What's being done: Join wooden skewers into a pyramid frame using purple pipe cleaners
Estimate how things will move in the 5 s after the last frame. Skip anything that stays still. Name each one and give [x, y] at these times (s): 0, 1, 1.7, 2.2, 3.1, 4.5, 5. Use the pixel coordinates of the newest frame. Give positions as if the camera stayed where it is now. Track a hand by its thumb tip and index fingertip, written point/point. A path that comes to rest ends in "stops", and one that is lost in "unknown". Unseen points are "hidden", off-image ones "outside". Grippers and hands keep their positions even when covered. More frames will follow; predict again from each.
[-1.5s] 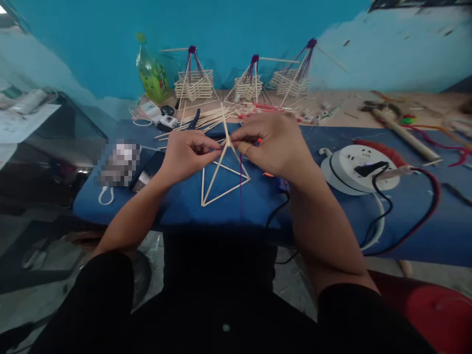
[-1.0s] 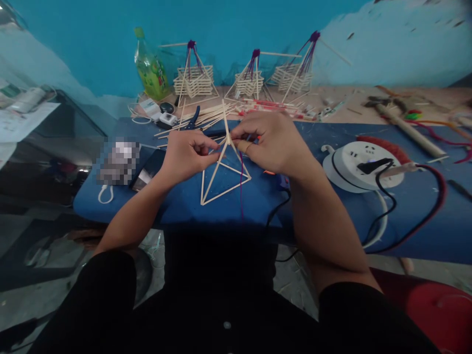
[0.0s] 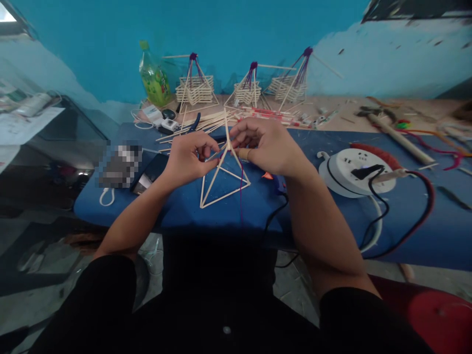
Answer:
wooden skewer pyramid frame: [222, 172] [222, 172] [222, 172] [221, 172] [220, 172] [206, 288] [180, 310]
purple pipe cleaner strand: [240, 162] [246, 142] [242, 140] [258, 136] [251, 131] [229, 121] [189, 174]
left hand: [226, 158]/[218, 155] [212, 140]/[202, 142] [216, 105]/[206, 105] [213, 95]/[202, 97] [232, 129]/[223, 120] [199, 228]/[191, 196] [162, 239]/[165, 209]
right hand: [225, 156]/[228, 140] [249, 149]/[252, 136] [246, 149]/[239, 135] [267, 143]/[267, 129] [224, 109]/[236, 119] [230, 100]/[233, 92] [200, 158]/[195, 159]

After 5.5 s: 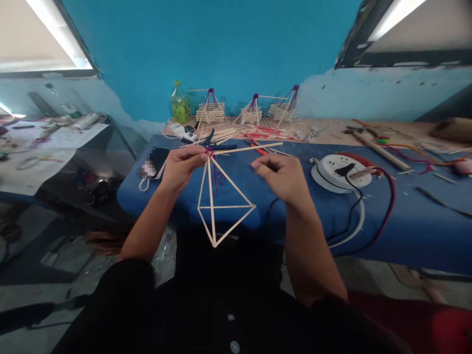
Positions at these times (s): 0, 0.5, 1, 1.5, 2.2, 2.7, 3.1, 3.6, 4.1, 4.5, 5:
wooden skewer pyramid frame: [219, 195] [229, 194] [228, 170] [233, 173] [233, 177] [234, 177] [233, 177] [233, 176] [233, 175] [233, 176] [230, 187]
purple pipe cleaner strand: [216, 169] [224, 167] [228, 173] [239, 177] [235, 169] [234, 164] [232, 162] [232, 175] [248, 159] [246, 142] [256, 119]
left hand: [210, 157]/[204, 152] [223, 160]/[215, 154] [222, 141]/[222, 140] [236, 146]/[235, 145] [239, 148]/[234, 147] [240, 148]/[236, 147] [239, 147]/[231, 150] [240, 146]/[235, 144] [239, 146]/[234, 146] [238, 147]/[235, 146] [236, 156]/[234, 154]
right hand: [252, 165]/[251, 169] [223, 191]/[206, 188] [238, 171]/[235, 180] [245, 179]/[238, 169] [241, 145]/[234, 144] [241, 147]/[232, 143] [226, 140]/[221, 143] [234, 177]/[232, 178] [254, 156]/[256, 167] [257, 134]/[263, 137] [275, 92]/[272, 99]

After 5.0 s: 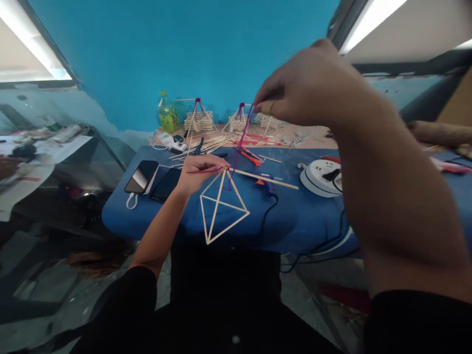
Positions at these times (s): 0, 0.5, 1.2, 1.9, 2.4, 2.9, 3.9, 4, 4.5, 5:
wooden skewer pyramid frame: [222, 202] [219, 215] [216, 188] [214, 193] [218, 194] [213, 195] [221, 180] [226, 182] [223, 181] [220, 190]
purple pipe cleaner strand: [244, 131] [228, 155] [222, 168] [222, 179] [227, 158] [220, 160] [215, 164] [217, 168] [216, 170] [225, 180]
left hand: [227, 170]/[224, 167] [220, 180]/[217, 175] [214, 155]/[208, 150] [216, 161]/[212, 158] [220, 167]/[222, 168] [215, 173]/[217, 174] [212, 155]/[217, 155] [216, 157]/[221, 157] [215, 161]/[221, 161] [215, 166]/[219, 165]
right hand: [260, 104]/[258, 110] [236, 138]/[230, 140] [239, 177]/[233, 182] [226, 194]/[218, 198] [232, 137]/[215, 144] [216, 142]/[209, 147] [215, 201]/[204, 190] [211, 204]/[202, 183] [209, 203]/[196, 200] [245, 180]/[221, 177]

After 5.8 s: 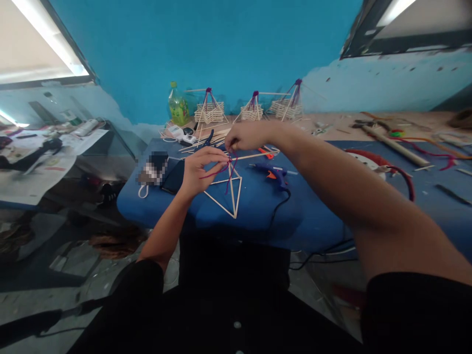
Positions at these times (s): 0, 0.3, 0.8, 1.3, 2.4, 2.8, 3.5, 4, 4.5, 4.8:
wooden skewer pyramid frame: [228, 183] [227, 183] [227, 183] [228, 181] [228, 180] [228, 183] [229, 177] [233, 177] stops
purple pipe cleaner strand: [231, 163] [233, 147] [235, 149] [233, 159] [236, 173] [239, 163] [235, 151] [230, 158] stops
left hand: [226, 162]/[230, 162] [227, 162]/[231, 163] [228, 160]/[229, 161] [227, 160]/[227, 160] [226, 159]/[229, 158] [227, 160]/[232, 161] [231, 154]/[229, 158] [247, 154]/[231, 145] [223, 155]/[229, 152] [221, 159]/[230, 153]
right hand: [234, 147]/[230, 153] [234, 134]/[230, 136] [255, 137]/[237, 126] [240, 144]/[236, 148] [248, 191]/[239, 194] [249, 145]/[234, 153] [242, 122]/[237, 123] [238, 151]/[232, 152] [235, 156]/[228, 160] [235, 150]/[230, 153]

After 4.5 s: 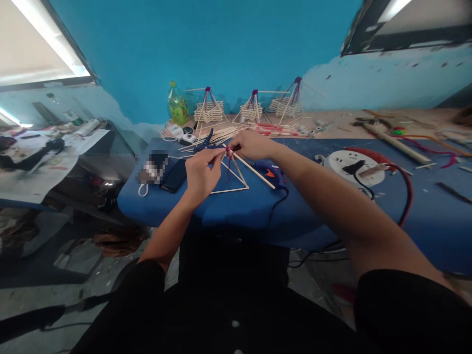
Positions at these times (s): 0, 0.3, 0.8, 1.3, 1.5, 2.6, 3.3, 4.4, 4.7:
wooden skewer pyramid frame: [230, 173] [232, 172] [229, 171] [227, 173] [229, 171] [230, 199] [225, 188] [229, 224] [232, 217]
purple pipe cleaner strand: [229, 157] [230, 158] [224, 146] [227, 155] [226, 164] [259, 164] [237, 169] [246, 177] [241, 181]
left hand: [221, 153]/[227, 150] [219, 157]/[228, 152] [214, 159]/[227, 154] [222, 157]/[225, 155] [222, 155]/[225, 154] [231, 176]/[236, 177] [230, 154]/[236, 154] [241, 191]/[236, 192] [241, 191]/[239, 189]
right hand: [233, 154]/[227, 158] [233, 149]/[229, 152] [215, 138]/[213, 146] unknown

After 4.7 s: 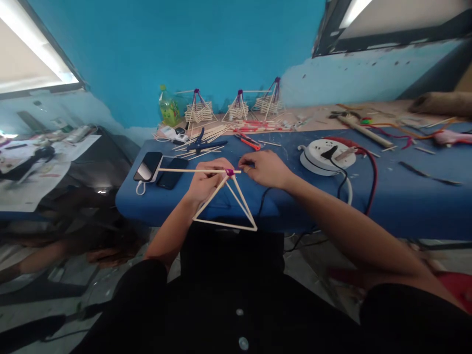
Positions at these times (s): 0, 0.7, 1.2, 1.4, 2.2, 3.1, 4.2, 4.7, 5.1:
wooden skewer pyramid frame: [226, 201] [227, 188] [229, 188] [229, 189] [235, 203] [225, 188] [220, 179] [222, 193] [222, 197]
purple pipe cleaner strand: [233, 171] [233, 157] [233, 165] [233, 167] [262, 177] [240, 164] [231, 182] [278, 155] [238, 176]
left hand: [232, 175]/[231, 176] [230, 159]/[227, 162] [234, 164]/[231, 166] [234, 166]/[231, 166] [255, 188]/[257, 190] [229, 160]/[231, 162] [216, 157]/[218, 156] [234, 175]/[240, 178] [234, 176]/[236, 178]
right hand: [244, 167]/[238, 168] [251, 156]/[245, 155] [231, 196]/[211, 188] [230, 193]/[215, 184] [267, 153]/[249, 158] [251, 177]/[245, 179] [243, 207]/[235, 207] [310, 137]/[294, 130] [229, 164]/[226, 169]

